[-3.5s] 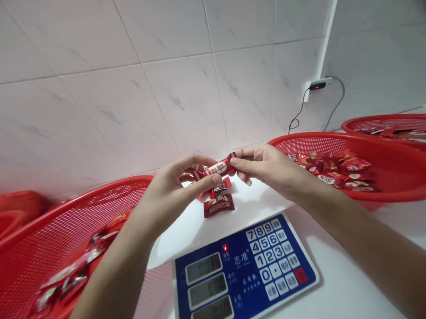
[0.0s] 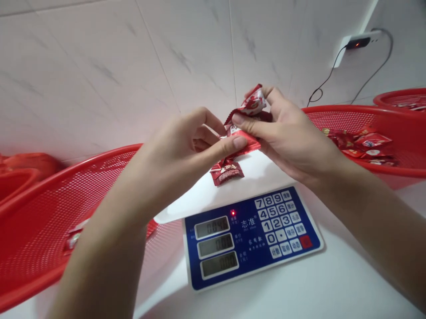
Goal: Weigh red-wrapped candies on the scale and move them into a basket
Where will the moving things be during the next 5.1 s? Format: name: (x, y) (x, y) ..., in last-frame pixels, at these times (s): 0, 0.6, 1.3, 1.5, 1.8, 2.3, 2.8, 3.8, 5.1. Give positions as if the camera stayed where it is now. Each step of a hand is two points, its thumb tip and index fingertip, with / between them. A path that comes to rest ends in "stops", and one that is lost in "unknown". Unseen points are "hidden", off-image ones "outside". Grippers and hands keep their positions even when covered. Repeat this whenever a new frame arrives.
red candy with white lettered patch: (242, 140) (238, 145) (222, 138) (224, 139) (219, 133) (221, 133) (222, 136) hidden hidden
white patterned candy with red edges: (253, 102) (250, 107) (288, 73) (269, 84) (264, 102) (259, 114) (257, 116) (234, 143) (231, 160)
dark red candy with nut picture: hidden hidden (282, 118) (272, 128) (272, 131) (280, 141) (280, 142) (269, 163) (289, 179)
right hand: (219, 111)/(246, 103) (219, 117)/(242, 105) (269, 71)/(275, 80) (253, 79)/(258, 91) (252, 84)/(257, 110) (244, 93)/(251, 115) (241, 97)/(246, 113) (216, 114)/(235, 150) (231, 173)/(233, 176)

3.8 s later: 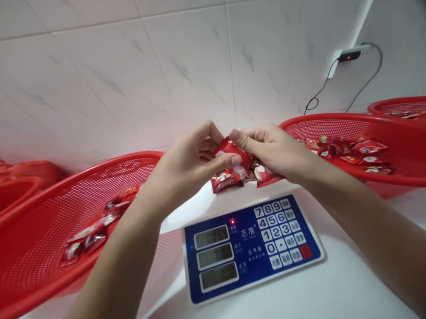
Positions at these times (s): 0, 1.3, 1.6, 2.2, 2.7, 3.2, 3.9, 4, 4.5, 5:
white patterned candy with red edges: (233, 156) (231, 170) (234, 175) (232, 152) (230, 152) (229, 162) (218, 148) (218, 150) (221, 172) (221, 172)
dark red candy with nut picture: (266, 175) (287, 189) (289, 186) (279, 164) (279, 172) (282, 177) (281, 149) (280, 142) (278, 144) (252, 149)
left hand: (251, 160)/(223, 155) (237, 162)/(218, 169) (233, 160)/(222, 172) (212, 144)/(216, 146) (217, 157)/(210, 158) (238, 161)/(230, 163) (219, 143)/(210, 152) (216, 143)/(208, 151) (212, 141)/(206, 140) (237, 141)/(231, 148)
right hand: (215, 129)/(234, 161) (230, 183)/(232, 185) (234, 171)/(228, 183) (234, 124)/(227, 153) (233, 178)/(232, 172) (238, 180)/(246, 176) (246, 131)/(240, 128) (251, 126)/(245, 119) (248, 130)/(244, 122) (245, 143)/(234, 122)

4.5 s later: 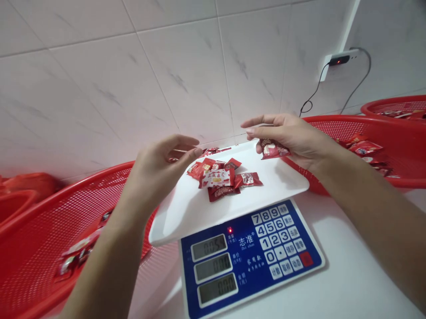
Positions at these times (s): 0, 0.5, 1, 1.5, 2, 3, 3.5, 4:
dark red candy with nut picture: (274, 150) (247, 156) (301, 98) (355, 93) (336, 102) (330, 108) (334, 108) (328, 108)
bunch of red-wrapped candies: (221, 179) (221, 179) (221, 179) (227, 171) (219, 161) (148, 152) hidden hidden
left hand: (208, 149)/(202, 148) (231, 150)/(227, 155) (213, 140)/(200, 127) (255, 178)/(241, 164) (239, 149)/(231, 150) (170, 131)/(159, 136) unknown
right hand: (243, 136)/(239, 129) (240, 149)/(229, 129) (294, 104)/(293, 78) (344, 90)/(354, 61) (328, 97)/(326, 73) (323, 102)/(315, 79) (328, 99)/(318, 82) (320, 102)/(313, 82)

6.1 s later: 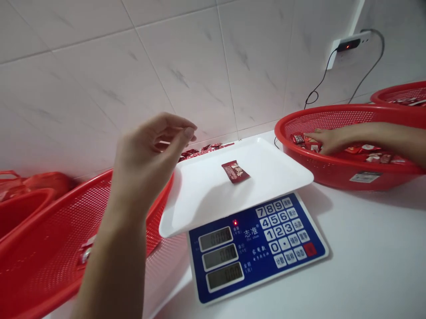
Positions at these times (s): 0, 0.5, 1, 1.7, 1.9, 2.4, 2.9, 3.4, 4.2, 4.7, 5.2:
maroon candy with round cream label: hidden hidden hidden (232, 162) (226, 164) (221, 155) (223, 158) (218, 174) (219, 178) stops
maroon candy with round cream label: hidden hidden hidden (222, 130) (230, 126) (227, 124) (228, 135) (237, 129) (230, 141) (226, 151) (223, 156)
red candy with white lettered patch: hidden hidden hidden (238, 131) (240, 126) (247, 113) (244, 118) (252, 110) (245, 119) (240, 133) (244, 126)
dark maroon candy with gold lettering: hidden hidden hidden (251, 125) (258, 121) (261, 112) (259, 116) (267, 108) (261, 115) (256, 128) (259, 120)
bright red candy with cream label: hidden hidden hidden hidden hidden (242, 146) (242, 149) (250, 143) (245, 153) (255, 158) (257, 151)
left hand: (196, 129)/(197, 132) (191, 133)/(191, 136) (201, 134)/(199, 142) (237, 145)/(234, 138) (235, 154)/(229, 148) (223, 152)/(220, 150) (220, 150)/(226, 152) (217, 167)/(212, 152) (211, 126)/(223, 141) (229, 157)/(223, 151) (215, 151)/(216, 162)
right hand: (307, 153)/(301, 137) (303, 147)/(302, 152) unknown

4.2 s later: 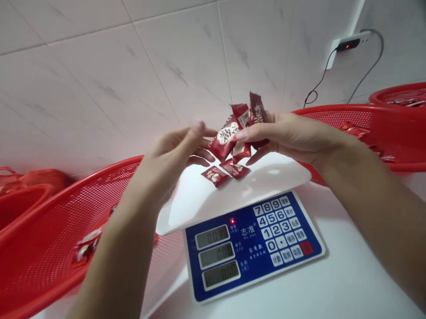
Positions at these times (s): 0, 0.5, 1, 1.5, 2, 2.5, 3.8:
maroon candy with round cream label: (226, 137) (223, 149) (220, 153) (223, 155) (217, 167) stops
red candy with white lettered patch: (242, 115) (237, 130) (242, 123) (233, 133) (224, 139) (224, 151) (226, 150)
dark maroon candy with gold lettering: (258, 112) (253, 125) (257, 117) (247, 127) (242, 134) (244, 132) (250, 130)
bright red candy with cream label: (242, 150) (252, 156) (254, 149) hidden hidden hidden (253, 154)
left hand: (208, 122)/(220, 138) (226, 154)/(220, 148) (212, 149)/(212, 159) (210, 145)/(214, 159) (209, 148)/(213, 144) (227, 157)/(219, 137) (215, 158)/(219, 155)
right hand: (230, 140)/(229, 146) (235, 154)/(236, 147) (236, 141)/(245, 142) (230, 156)/(228, 151) (228, 159)/(234, 157) (231, 159)/(235, 156) (233, 149)/(253, 143)

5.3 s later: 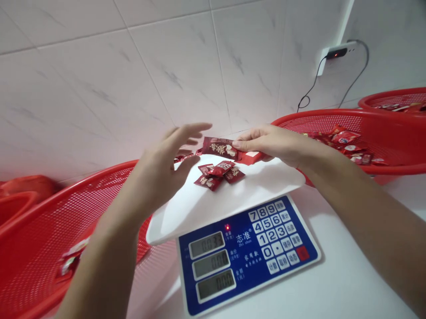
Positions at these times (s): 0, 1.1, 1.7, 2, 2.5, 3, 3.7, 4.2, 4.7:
dark maroon candy with gold lettering: (220, 147) (204, 166) (199, 167) stops
bright red candy with cream label: (252, 157) (235, 157) (212, 144) (217, 151) (217, 152) (211, 142) (219, 159) (208, 149) (210, 153)
left hand: (202, 153)/(213, 133) (201, 162)/(198, 165) (212, 144)/(211, 150) (227, 151)/(222, 163) (211, 146)/(208, 173) (202, 131)/(211, 141) (215, 160)/(196, 151) (195, 150)/(194, 146) (197, 151)/(198, 147)
right hand: (225, 151)/(233, 159) (230, 153)/(223, 154) (213, 116)/(223, 152) (207, 140)/(223, 156) (213, 142)/(224, 154) (220, 147)/(213, 141) (231, 159)/(221, 159) (280, 137)/(279, 125) unknown

